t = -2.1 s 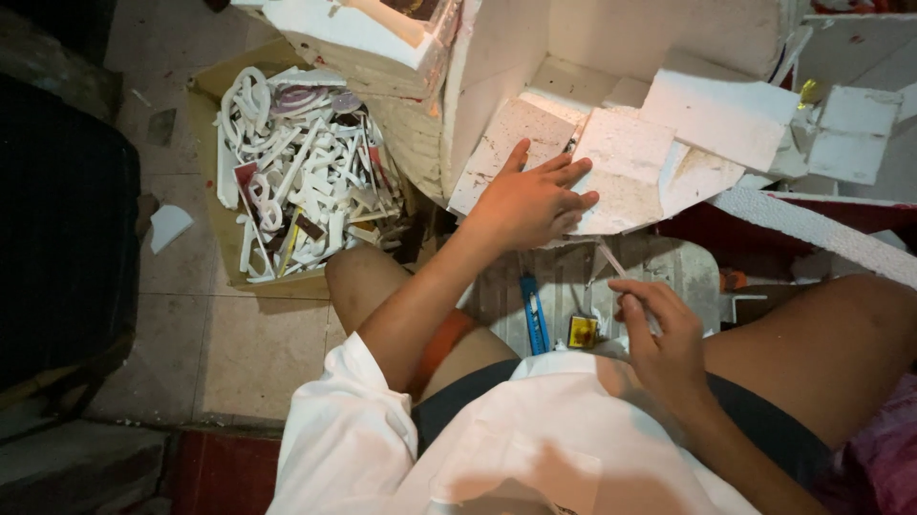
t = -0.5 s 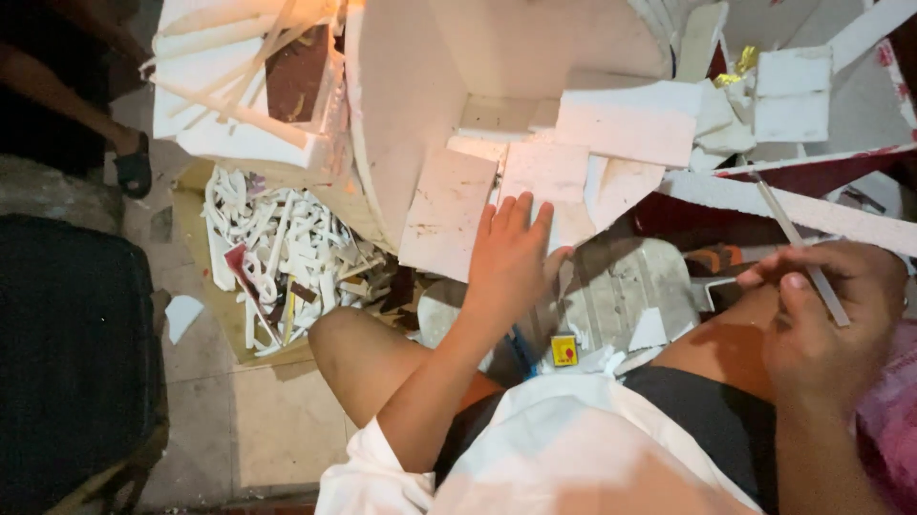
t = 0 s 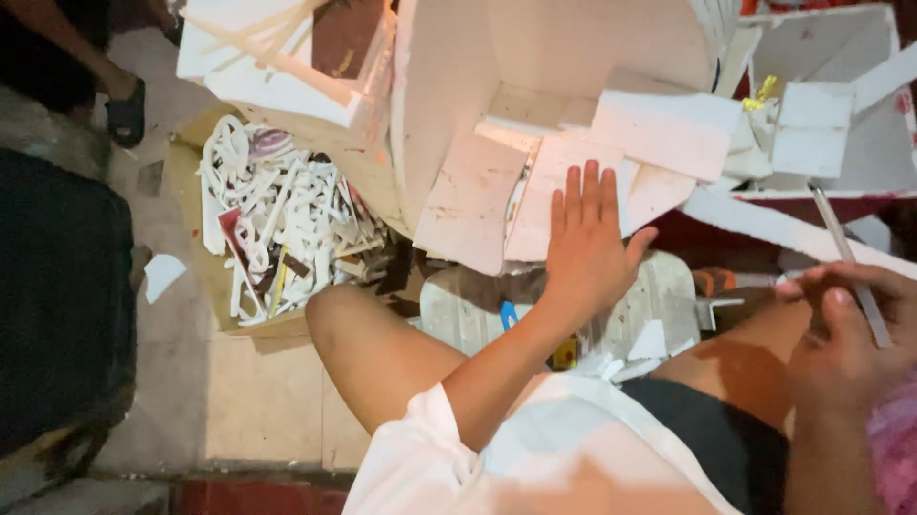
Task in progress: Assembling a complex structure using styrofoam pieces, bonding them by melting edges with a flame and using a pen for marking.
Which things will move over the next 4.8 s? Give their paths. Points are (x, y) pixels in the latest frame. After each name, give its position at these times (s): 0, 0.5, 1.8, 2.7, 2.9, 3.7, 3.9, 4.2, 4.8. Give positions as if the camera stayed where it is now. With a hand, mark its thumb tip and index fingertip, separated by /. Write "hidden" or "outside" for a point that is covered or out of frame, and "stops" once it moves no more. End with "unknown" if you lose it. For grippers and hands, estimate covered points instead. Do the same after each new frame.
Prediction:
translucent glue stick: (848, 262) (824, 228) (794, 225) (774, 150) (775, 155) outside outside outside outside
white styrofoam piece with curved edge: (562, 193) (564, 203) (564, 203) (582, 192) (579, 187) (525, 211) stops
left hand: (650, 231)/(604, 174) (638, 228)/(601, 175) (578, 241)/(575, 159) (570, 236)/(616, 129) (586, 233)/(623, 124) (614, 234)/(582, 162) (599, 224)/(570, 162) (589, 221)/(557, 169) (590, 228)/(555, 175)
right hand: (835, 298)/(850, 272) (838, 296)/(826, 261) (792, 287)/(794, 253) (802, 167)/(794, 150) (795, 160)/(782, 149) outside outside outside outside

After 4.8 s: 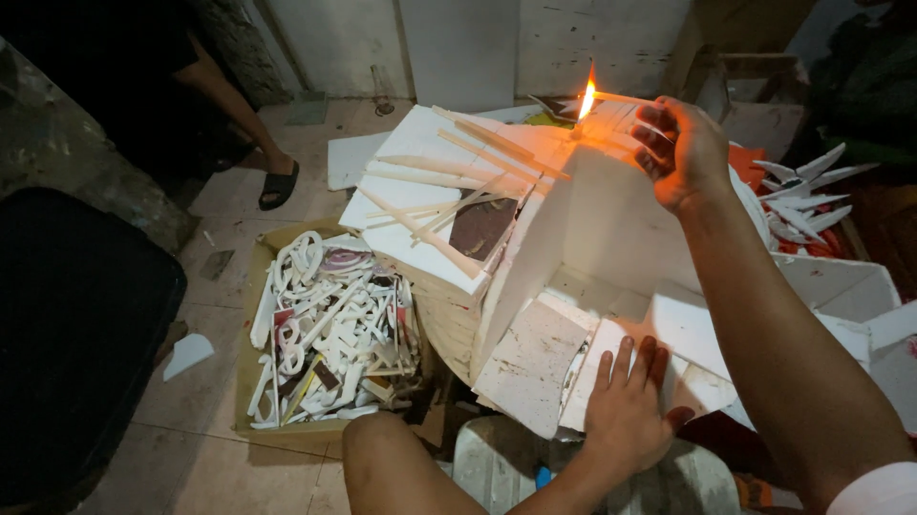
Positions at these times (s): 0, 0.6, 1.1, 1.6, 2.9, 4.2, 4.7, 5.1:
translucent glue stick: (630, 100) (635, 94) (629, 99) (632, 101) (641, 99) (872, 199) (826, 315) (802, 377)
white styrofoam piece with curved edge: (605, 372) (605, 372) (605, 372) (605, 372) (605, 372) (605, 372) (605, 372) (617, 385)
left hand: (689, 407)/(655, 350) (685, 405)/(655, 347) (682, 403)/(651, 347) (683, 403)/(649, 351) (684, 403)/(653, 347) (685, 409)/(658, 346) (671, 398)/(674, 357) (706, 375)/(707, 353)
right hand: (673, 103)/(663, 102) (680, 99)/(667, 95) (673, 124)/(664, 98) (671, 124)/(662, 98) (684, 126)/(678, 100) outside outside (863, 396)/(853, 399)

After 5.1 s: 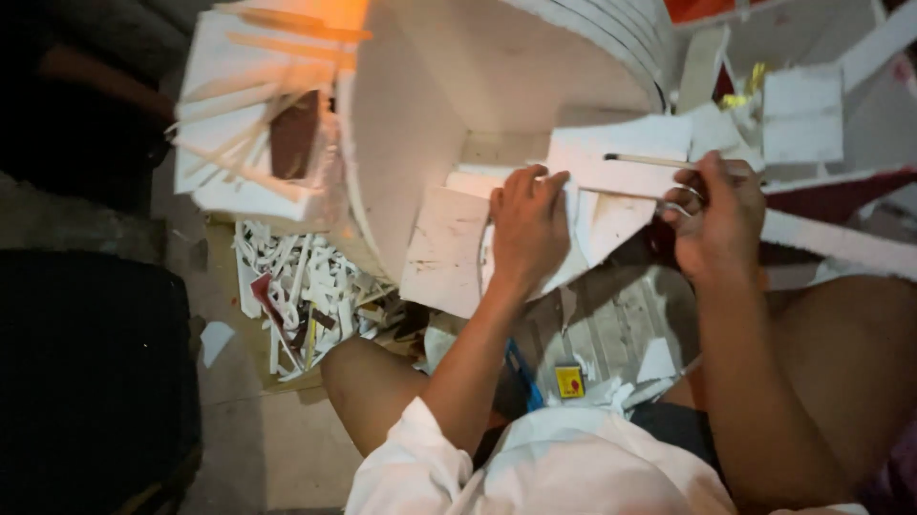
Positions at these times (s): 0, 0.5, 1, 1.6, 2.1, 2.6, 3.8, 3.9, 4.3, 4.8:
translucent glue stick: (662, 162) (647, 185) (668, 182) (665, 178) (656, 175) (650, 179) (642, 190) (643, 186) (644, 193) (641, 200)
white styrofoam piece with curved edge: (536, 236) (526, 241) (525, 238) (522, 234) (519, 232) (515, 233) stops
left hand: (566, 199)/(564, 177) (563, 185)/(580, 170) (565, 184)/(587, 165) (571, 177)/(595, 155) (569, 173)/(596, 152) (565, 177)/(593, 154) stops
right hand: (716, 158)/(713, 164) (700, 167)/(693, 190) (702, 166)/(698, 194) (687, 164)/(682, 196) (670, 164)/(665, 192) (657, 170)/(656, 193) (653, 198)/(648, 189) (656, 192)/(654, 180) (651, 191)/(655, 195) (655, 201)/(654, 205)

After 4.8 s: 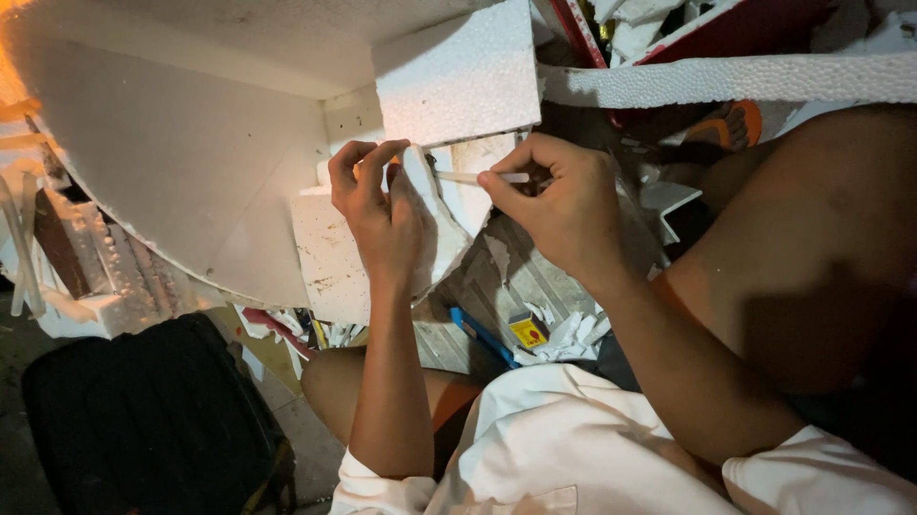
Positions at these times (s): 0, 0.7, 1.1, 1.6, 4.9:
translucent glue stick: (479, 177) (475, 193) (476, 201) (475, 208) hidden
white styrofoam piece with curved edge: (428, 225) (425, 225) (424, 225) (424, 224) (227, 345)
left hand: (395, 178)/(412, 144) (387, 177)/(403, 144) (386, 179)/(403, 143) (384, 177)/(401, 141) (112, 502)/(96, 481)
right hand: (495, 172)/(494, 179) (485, 195)/(492, 198) (484, 202)/(495, 209) (487, 213)/(495, 217) unknown

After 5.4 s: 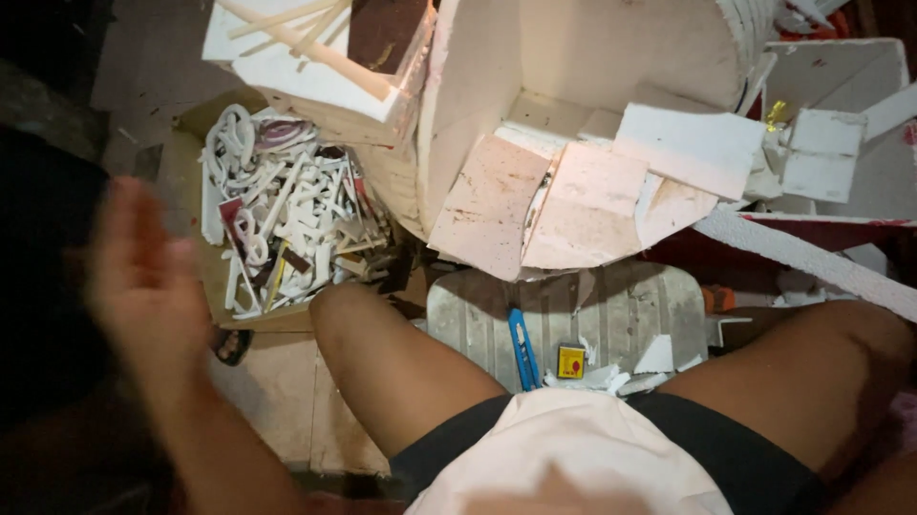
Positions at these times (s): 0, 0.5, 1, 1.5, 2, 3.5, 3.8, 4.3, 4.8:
left hand: (180, 251)/(120, 197) (446, 283)/(458, 290) (523, 340)/(535, 320) (520, 335)/(516, 336) (514, 333)/(509, 339) (622, 194)/(616, 142) (642, 181)/(640, 134) (630, 166)/(653, 150) (635, 168)/(660, 152)

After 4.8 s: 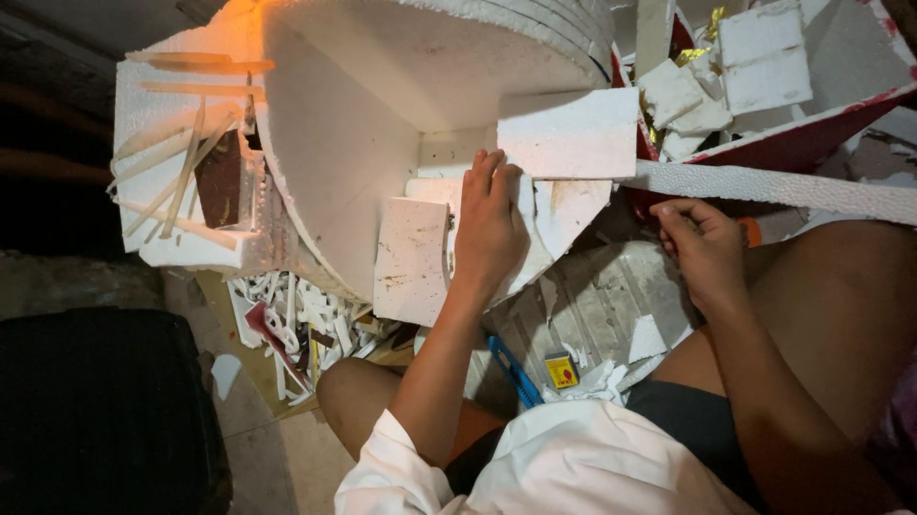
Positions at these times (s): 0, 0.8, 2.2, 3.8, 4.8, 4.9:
translucent glue stick: hidden hidden hidden (706, 239) outside outside
left hand: (504, 193)/(524, 170) (375, 233)/(381, 209) outside/(213, 512) (477, 270)/(432, 236) (554, 263)/(505, 227) (566, 259)/(500, 221)
right hand: (664, 207)/(653, 212) (510, 264)/(510, 195) (512, 272)/(515, 196) (724, 271)/(700, 258) outside outside

